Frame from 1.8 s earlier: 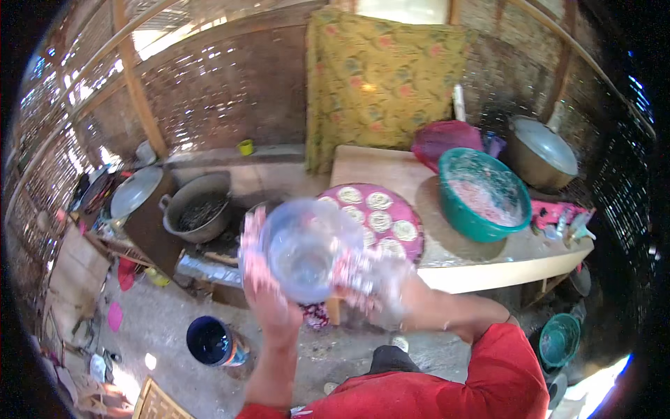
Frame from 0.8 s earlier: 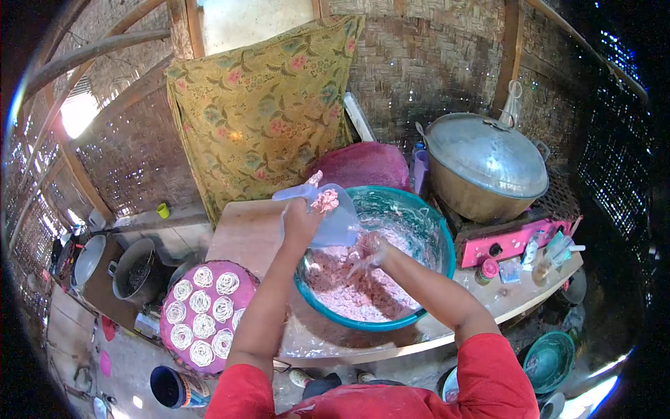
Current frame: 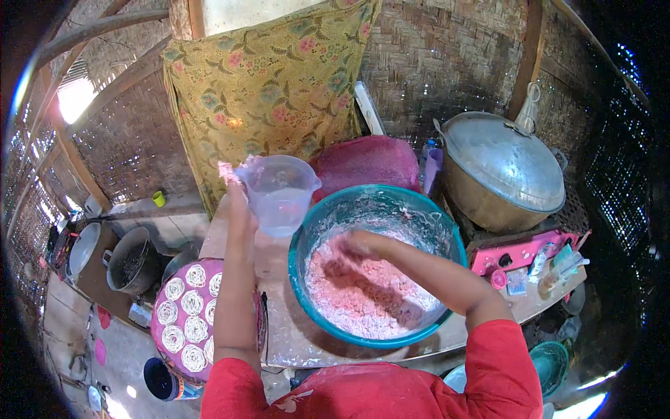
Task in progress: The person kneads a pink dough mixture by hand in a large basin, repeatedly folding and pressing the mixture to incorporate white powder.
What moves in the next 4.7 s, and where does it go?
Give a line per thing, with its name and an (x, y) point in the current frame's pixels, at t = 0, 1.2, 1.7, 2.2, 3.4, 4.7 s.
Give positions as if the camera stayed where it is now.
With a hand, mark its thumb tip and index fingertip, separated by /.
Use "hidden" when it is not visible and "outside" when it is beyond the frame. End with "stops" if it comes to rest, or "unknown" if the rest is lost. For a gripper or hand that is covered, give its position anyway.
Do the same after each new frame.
clear plastic measuring jug: (278, 195) (266, 218) stops
pink dough mixture: (366, 285) (365, 284) (363, 294) (372, 287) (370, 283) (374, 297)
left hand: (229, 172)/(251, 159) (289, 205)/(295, 194) (336, 230)/(331, 218) (338, 248)/(337, 236) (337, 252)/(334, 235) (391, 297)/(400, 273)
right hand: (336, 249)/(340, 258) (381, 227)/(377, 237) (317, 279)/(313, 276) (401, 290)/(388, 266) (345, 277)/(346, 276) (411, 300)/(412, 293)

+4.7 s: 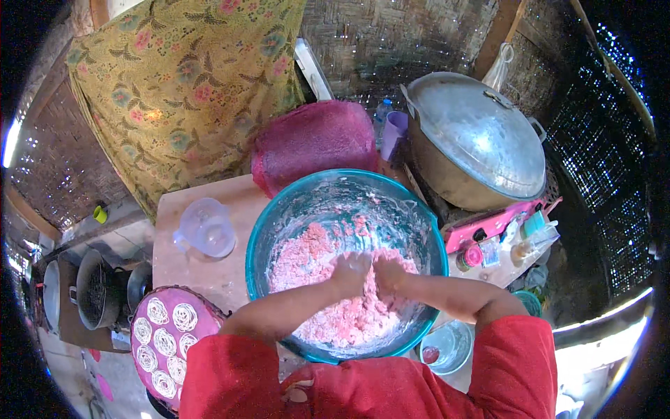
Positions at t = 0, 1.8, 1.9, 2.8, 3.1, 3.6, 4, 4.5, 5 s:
left hand: (362, 285)/(366, 258) (313, 209)/(316, 191) (311, 211)/(315, 192) (329, 261)/(337, 237) (336, 274)/(341, 259) (329, 293)/(330, 284) (328, 265)/(330, 257) (317, 226)/(317, 212) (328, 249)/(335, 225)
right hand: (383, 282)/(381, 274) (291, 265)/(292, 263) (290, 274)/(291, 271) (368, 259)/(361, 241) (369, 276)/(355, 264) (358, 295)/(359, 288) (354, 273)/(351, 262) (318, 235)/(319, 240) (365, 330)/(347, 314)

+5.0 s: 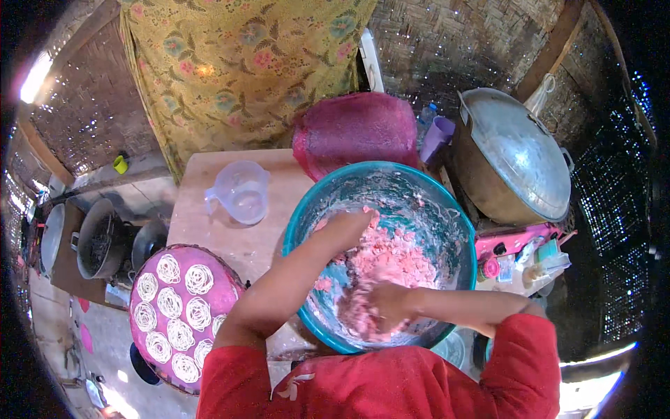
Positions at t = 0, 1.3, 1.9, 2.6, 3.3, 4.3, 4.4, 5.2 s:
pink dough mixture: (379, 274) (369, 289) (367, 283) (374, 282) (360, 286) (364, 277) (363, 274) (348, 279)
left hand: (360, 236)/(370, 214) (349, 313)/(351, 299) (352, 259)/(352, 251) (346, 254)/(351, 249) (348, 232)/(350, 224) (351, 234)/(352, 222) (348, 232)/(350, 221) (348, 220)/(349, 207)
right hand: (381, 324)/(364, 306) (377, 325)/(385, 306) (382, 269)/(383, 263) (412, 273)/(409, 269) (370, 281)/(349, 295) (334, 289)/(340, 271) (334, 280)/(339, 260) (326, 238)/(326, 234)

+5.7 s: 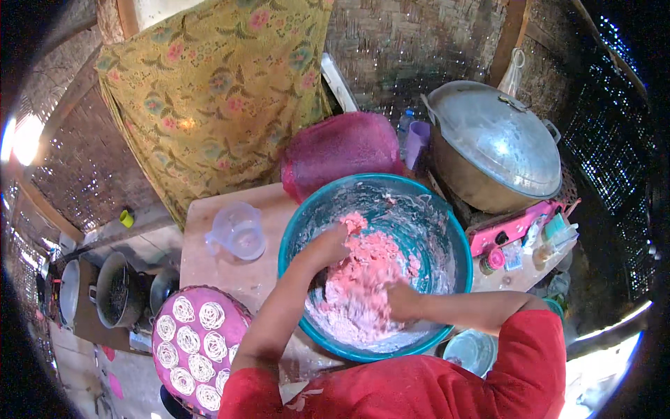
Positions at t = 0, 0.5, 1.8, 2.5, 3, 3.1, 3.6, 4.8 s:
pink dough mixture: (362, 285) (361, 283) (369, 297) (375, 295) (378, 291) (374, 289) (372, 287) (363, 292)
left hand: (347, 246)/(345, 232) (350, 233)/(344, 225) (347, 311)/(348, 294) (376, 271)/(374, 268) (337, 310)/(336, 296) (338, 296)/(335, 287) (345, 285)/(333, 280) (338, 302)/(336, 289)
right hand: (390, 310)/(391, 303) (371, 245)/(374, 240) (407, 295)/(404, 296) (412, 278)/(411, 275) (390, 344)/(393, 343) (390, 336)/(391, 335) (412, 285)/(404, 286) (393, 320)/(390, 319)

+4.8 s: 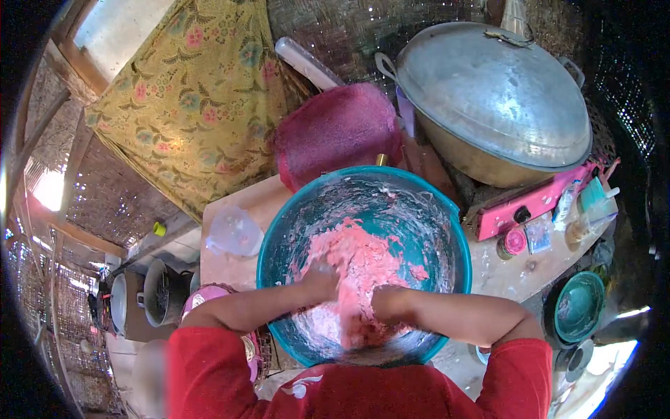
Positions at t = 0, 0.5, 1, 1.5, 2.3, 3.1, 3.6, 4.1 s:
pink dough mixture: (356, 281) (360, 274) (356, 271) (365, 272) (366, 265) (372, 273) (369, 273) (366, 279)
left hand: (334, 290)/(334, 277) (364, 251)/(358, 237) (406, 296)/(416, 286) (345, 307)/(353, 305) (414, 281)/(415, 275) (372, 256)/(370, 251) (344, 232)/(345, 222) (334, 214)/(338, 207)
right hand: (381, 314)/(381, 311) (408, 262)/(408, 261) (402, 264)/(402, 263) (407, 255)/(407, 253) (410, 244)/(409, 241) (418, 237)/(417, 233) (367, 219)/(374, 221) (341, 288)/(345, 281)

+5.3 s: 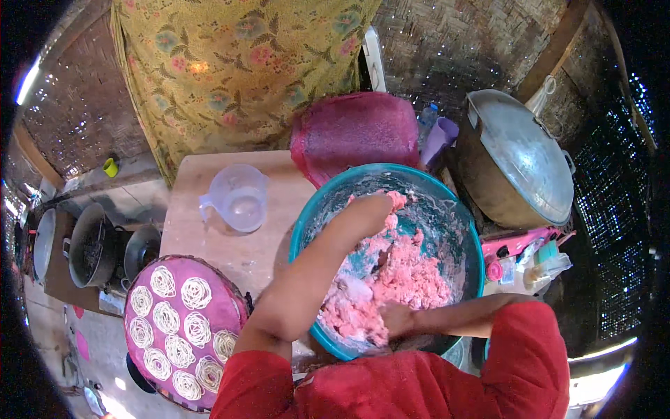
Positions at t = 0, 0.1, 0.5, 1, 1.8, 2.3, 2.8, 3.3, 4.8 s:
pink dough mixture: (385, 283) (385, 280) (381, 280) (380, 277) (376, 262) (372, 265) (370, 270) (374, 254) (359, 264)
left hand: (385, 222)/(397, 204) (387, 221)/(392, 206) (380, 224)/(385, 211) (385, 222)/(394, 206) (372, 204)/(369, 191) (378, 208)/(380, 191) (365, 228)/(370, 217) (358, 215)/(367, 207) (356, 209)/(359, 202)
right hand: (389, 333)/(389, 326) (379, 327)/(381, 321) (338, 271)/(345, 268) (429, 297)/(422, 282) (371, 227)/(366, 224) (326, 300)/(327, 287) (375, 282)/(365, 268) (348, 296)/(350, 283) (324, 263)/(320, 248)

